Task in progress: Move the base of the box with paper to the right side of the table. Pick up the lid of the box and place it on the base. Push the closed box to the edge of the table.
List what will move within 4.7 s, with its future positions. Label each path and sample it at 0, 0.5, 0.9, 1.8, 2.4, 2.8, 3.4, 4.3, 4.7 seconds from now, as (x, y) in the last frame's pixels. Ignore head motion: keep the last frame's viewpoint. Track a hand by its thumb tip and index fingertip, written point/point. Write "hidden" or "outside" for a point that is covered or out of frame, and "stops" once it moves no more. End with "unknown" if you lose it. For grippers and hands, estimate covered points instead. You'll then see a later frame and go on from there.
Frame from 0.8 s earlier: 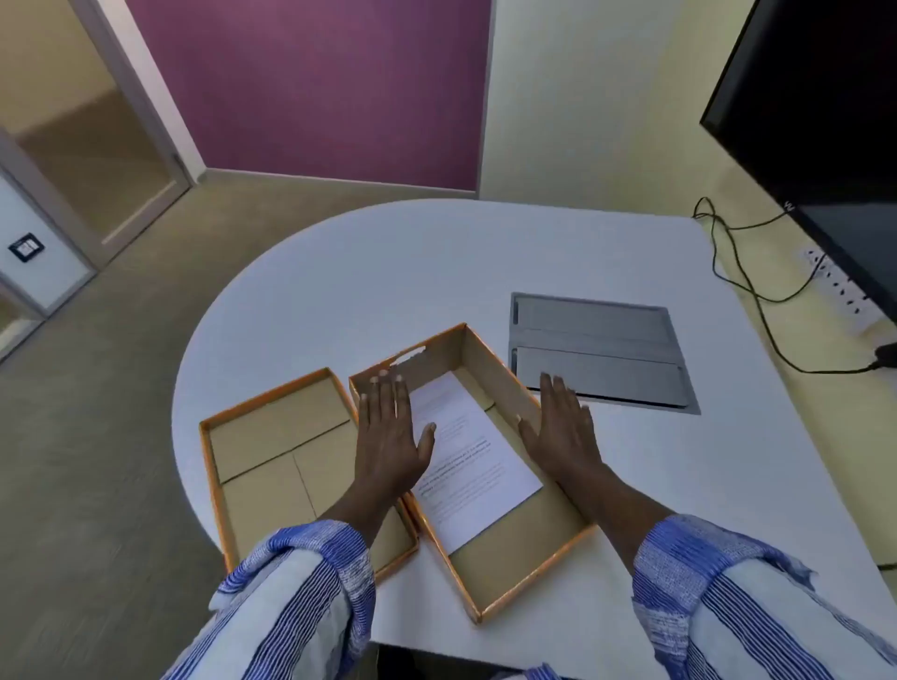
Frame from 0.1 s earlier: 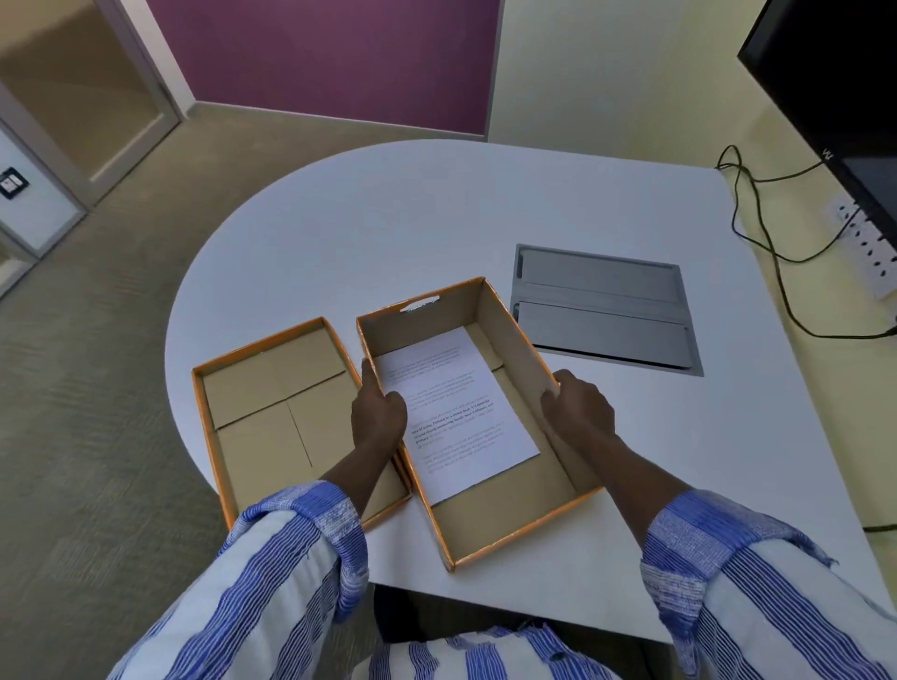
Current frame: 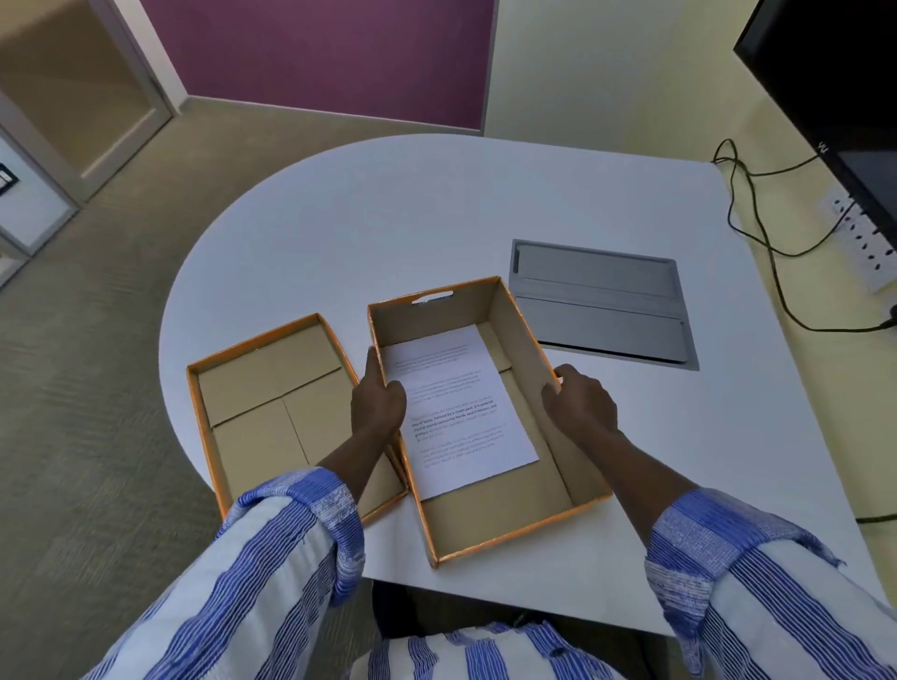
orange cardboard box base with paper: (484, 421) (512, 447) (514, 453) stops
orange box lid: (290, 428) (290, 428) (290, 428) (262, 431) (257, 428) (238, 386) (299, 367) (562, 468) (550, 477)
left hand: (389, 384)/(370, 347) (444, 368)/(446, 334) (453, 371)/(438, 349) (246, 428)/(218, 416) (218, 437)/(208, 436) (189, 338)/(232, 354) (273, 342)/(291, 375) (478, 372)/(445, 384) (468, 391)/(426, 391)
right hand: (552, 383)/(560, 374) (598, 406)/(606, 399) (576, 408)/(614, 382) (328, 412)/(350, 361) (320, 427)/(349, 392) (234, 359)/(251, 371) (364, 301)/(367, 316) (618, 419)/(613, 414) (585, 432)/(590, 427)

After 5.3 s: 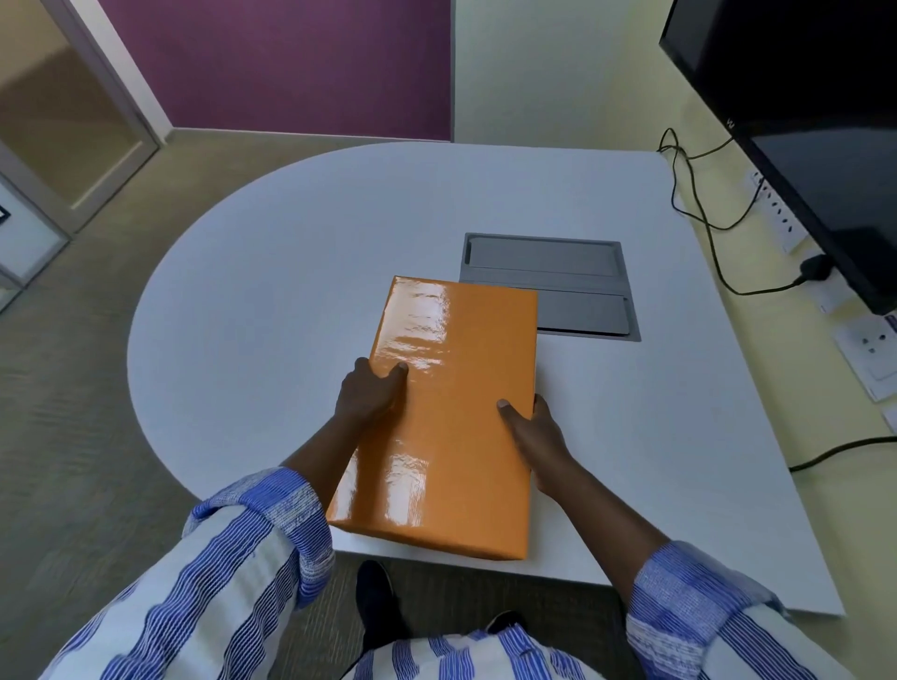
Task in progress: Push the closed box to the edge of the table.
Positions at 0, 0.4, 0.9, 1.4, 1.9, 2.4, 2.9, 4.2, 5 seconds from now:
orange cardboard box base with paper: (442, 435) (442, 435) (442, 435) (442, 435) (446, 422) (454, 421) (543, 424) (671, 444) (752, 451)
orange box lid: (444, 412) (445, 414) (450, 413) (448, 409) (446, 403) (450, 408) (541, 408) (680, 429) (764, 436)
left hand: (403, 361)/(373, 366) (410, 367)/(370, 367) (438, 361)/(412, 321) (438, 360)/(412, 321) (413, 353)/(381, 320) (388, 350)/(407, 371) (476, 345)/(485, 361) (590, 368)/(619, 379) (678, 367)/(672, 390)
right hand: (501, 395)/(521, 392) (503, 388)/(528, 386) (468, 372)/(503, 334) (470, 370)/(504, 333) (496, 370)/(541, 344) (507, 354)/(516, 378) (604, 352)/(609, 373) (623, 400)/(647, 362) (709, 401)/(732, 365)

